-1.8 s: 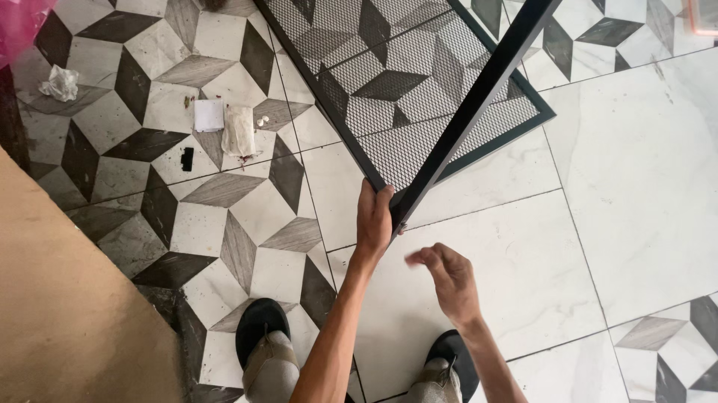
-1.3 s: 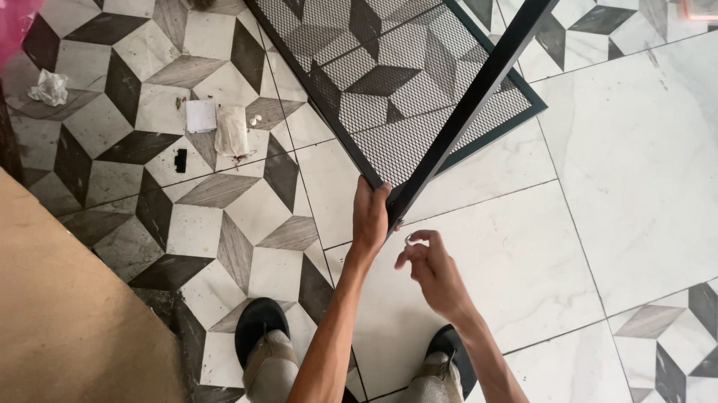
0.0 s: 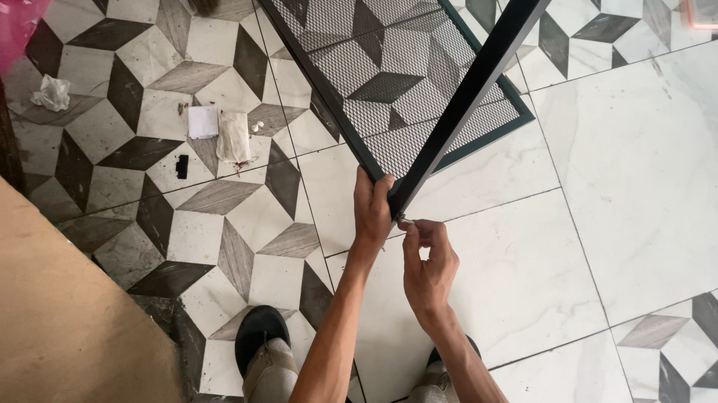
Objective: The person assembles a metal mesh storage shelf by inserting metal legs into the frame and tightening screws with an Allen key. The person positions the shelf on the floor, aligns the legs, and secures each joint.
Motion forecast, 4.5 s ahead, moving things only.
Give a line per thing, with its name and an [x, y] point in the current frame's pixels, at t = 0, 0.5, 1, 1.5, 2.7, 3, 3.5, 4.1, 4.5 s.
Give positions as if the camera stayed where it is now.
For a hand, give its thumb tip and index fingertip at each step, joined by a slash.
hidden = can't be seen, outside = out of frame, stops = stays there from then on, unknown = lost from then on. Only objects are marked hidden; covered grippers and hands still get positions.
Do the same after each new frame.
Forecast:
black metal mesh shelf panel: [387, 65] [386, 65] [393, 65] [387, 72] [379, 95] [378, 105] [367, 103] [330, 69] outside
long black metal leg: [467, 98] [460, 101] [448, 102] [433, 106] [413, 136] [408, 146] [384, 148] [402, 111] outside
left hand: [387, 177]/[386, 179] [385, 178]/[385, 179] [383, 183]/[383, 185] [381, 186]/[382, 181] [382, 215]/[381, 219] [380, 223]/[379, 227] [372, 220]/[376, 224] [339, 174]/[338, 182] [317, 93]/[295, 81]
right hand: [410, 226]/[412, 226] [400, 227]/[403, 228] [401, 231]/[400, 241] [403, 241]/[419, 243] [389, 242]/[401, 246] [391, 251]/[401, 253] [413, 255]/[397, 265] [456, 235]/[438, 251] [630, 262]/[584, 304]

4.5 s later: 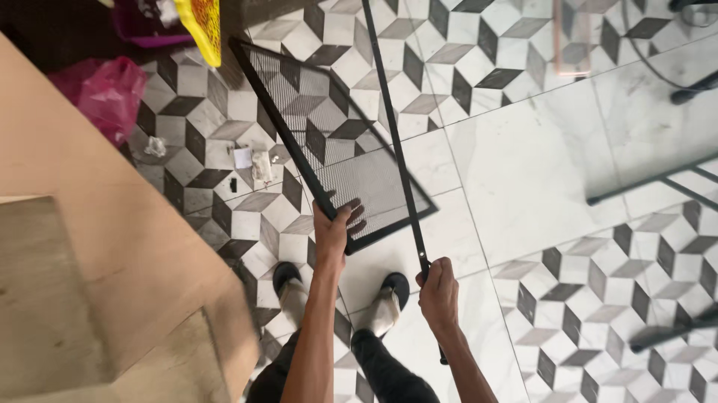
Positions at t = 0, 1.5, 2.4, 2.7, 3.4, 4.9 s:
black metal mesh shelf panel: [331, 146] outside outside outside outside outside
long black metal leg: [398, 151] outside outside outside outside outside
left hand: [348, 208]/[335, 191] outside outside outside outside outside
right hand: [437, 261]/[428, 271] outside outside outside outside outside

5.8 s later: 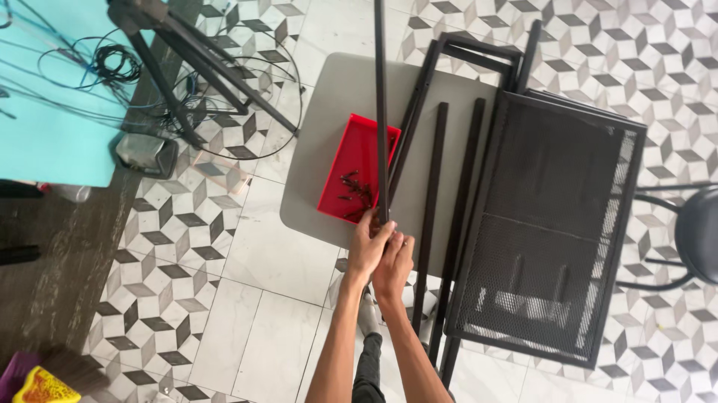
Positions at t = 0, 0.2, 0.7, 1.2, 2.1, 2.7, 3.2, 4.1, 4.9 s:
long black metal leg: [381, 140] [407, 116] [433, 89] [444, 101] [425, 118] [426, 98] [429, 106] [463, 205] [463, 205]
shorter black metal leg: [430, 215] [430, 215] [430, 215] [430, 215] [430, 215] [399, 137] [380, 193] [453, 400] outside
left hand: [391, 221]/[387, 208] [401, 210]/[404, 201] [415, 209]/[418, 205] [417, 199]/[409, 194] [384, 255]/[386, 251] [389, 218]/[389, 222] [382, 262]/[383, 265] outside outside
right hand: [399, 233]/[389, 241] [404, 223]/[397, 233] [422, 222]/[414, 234] [409, 229]/[423, 229] [404, 224]/[415, 218] [413, 215]/[423, 210] [407, 218]/[420, 216] [425, 353]/[443, 362] outside

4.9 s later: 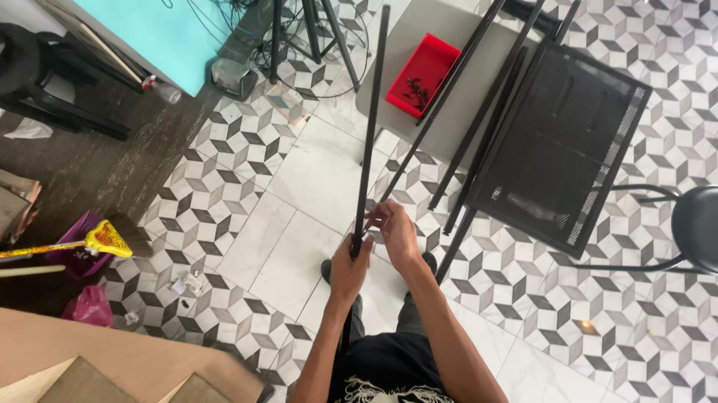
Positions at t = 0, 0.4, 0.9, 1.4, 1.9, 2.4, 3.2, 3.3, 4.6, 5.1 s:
black metal mesh shelf panel: [561, 149] [561, 149] [561, 149] [561, 149] [561, 149] [561, 149] [561, 149] [561, 149] [509, 156] [517, 150]
shorter black metal leg: [365, 185] [361, 165] [355, 143] [345, 115] [342, 112] [341, 112] [368, 159] [374, 160] [474, 130] [468, 129]
small black screw: hidden hidden hidden hidden hidden [369, 154] [389, 223] [393, 224] hidden hidden
left hand: [373, 234]/[368, 246] [366, 209]/[366, 211] [358, 189]/[360, 189] [352, 159]/[352, 164] [356, 158]/[353, 165] [340, 153]/[357, 167] [388, 219]/[386, 226] [392, 218]/[391, 228] [464, 173]/[452, 181] [463, 168]/[450, 178]
right hand: [393, 201]/[376, 211] [374, 192]/[363, 204] [382, 171]/[367, 181] [393, 124]/[396, 119] [391, 120]/[395, 114] [371, 161]/[374, 161] [394, 226]/[385, 231] [399, 226]/[389, 230] [542, 221]/[543, 238] [552, 221]/[543, 245]

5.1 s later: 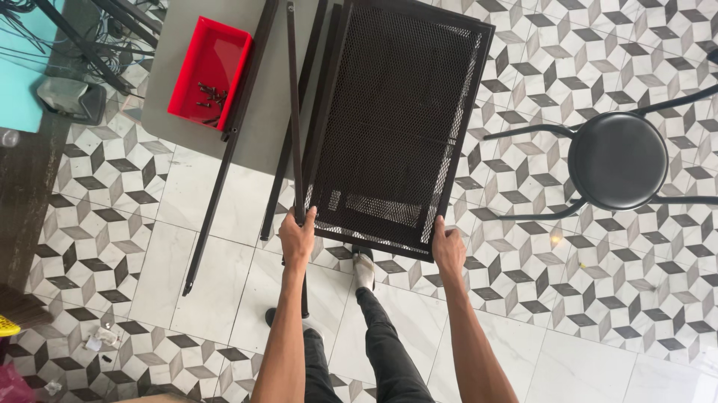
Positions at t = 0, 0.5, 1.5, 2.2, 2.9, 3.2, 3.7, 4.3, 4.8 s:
black metal mesh shelf panel: [395, 130] [375, 154] outside outside outside [91, 400] [150, 360] [157, 384] [161, 387]
shorter black metal leg: [297, 162] [276, 186] outside outside outside outside outside outside outside
left hand: [315, 204]/[310, 213] [302, 231]/[299, 241] outside outside outside outside outside outside/[202, 398] [200, 398]/[209, 395]
right hand: [440, 217]/[443, 237] [442, 230]/[428, 259] [269, 333]/[286, 349] [152, 375]/[193, 378] [179, 360]/[198, 375] [191, 347]/[199, 360] [243, 314]/[252, 325] [222, 346]/[219, 341] [211, 394]/[208, 390]

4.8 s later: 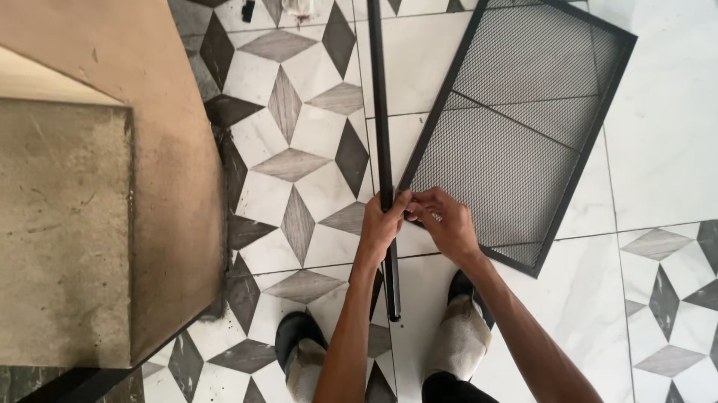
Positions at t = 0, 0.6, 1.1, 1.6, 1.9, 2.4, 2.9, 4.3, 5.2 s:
shorter black metal leg: [381, 134] [385, 140] [394, 151] [394, 152] [395, 148] [396, 152] [400, 152] [393, 151] [412, 173]
left hand: [409, 190]/[409, 205] [379, 186]/[404, 199] [394, 191]/[406, 207] [408, 195]/[410, 202] [398, 198]/[411, 201] [404, 197]/[411, 204] [403, 201]/[417, 187] [393, 202]/[410, 185] [382, 193]/[399, 182]
right hand: [414, 210]/[416, 200] [415, 227]/[416, 223] [412, 215]/[422, 223] [418, 204]/[419, 219] [420, 204]/[420, 218] [422, 203]/[418, 220] [422, 205]/[418, 203] [417, 200]/[415, 211] [434, 233]/[419, 230]

